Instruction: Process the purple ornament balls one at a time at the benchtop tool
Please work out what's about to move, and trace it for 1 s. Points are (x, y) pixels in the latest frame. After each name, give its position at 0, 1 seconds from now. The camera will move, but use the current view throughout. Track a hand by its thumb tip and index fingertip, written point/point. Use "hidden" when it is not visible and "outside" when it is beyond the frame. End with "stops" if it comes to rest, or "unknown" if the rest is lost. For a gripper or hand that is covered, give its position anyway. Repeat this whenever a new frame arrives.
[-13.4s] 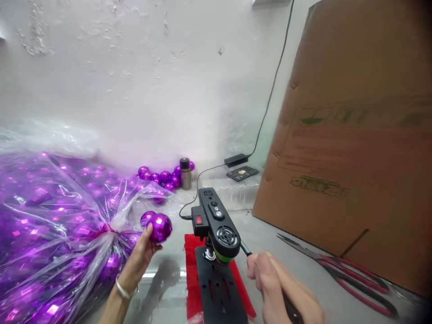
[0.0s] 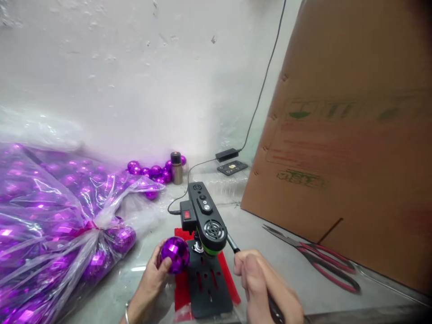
shiny purple ornament ball: (175, 255) (200, 274)
left hand: (169, 254)/(171, 241) (208, 289)/(195, 254)
right hand: (247, 255)/(239, 288) (247, 247)/(242, 281)

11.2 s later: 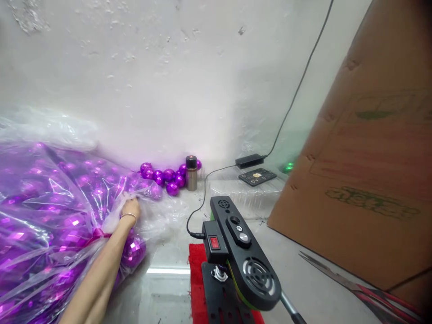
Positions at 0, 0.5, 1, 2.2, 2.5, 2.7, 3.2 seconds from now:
shiny purple ornament ball: hidden hidden (172, 275) (225, 312) (224, 310) (224, 305) hidden

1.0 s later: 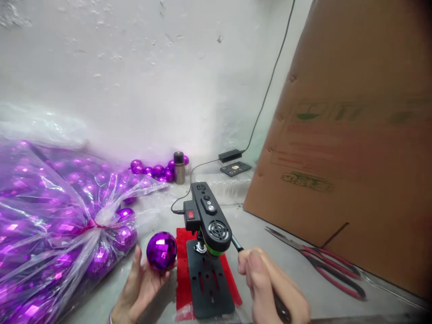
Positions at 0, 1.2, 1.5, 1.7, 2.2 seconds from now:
shiny purple ornament ball: (162, 251) (207, 278) (206, 277) (206, 273) hidden
left hand: (148, 243)/(166, 246) (212, 295)/(199, 259) (211, 292)/(197, 256) (211, 288)/(196, 254) unknown

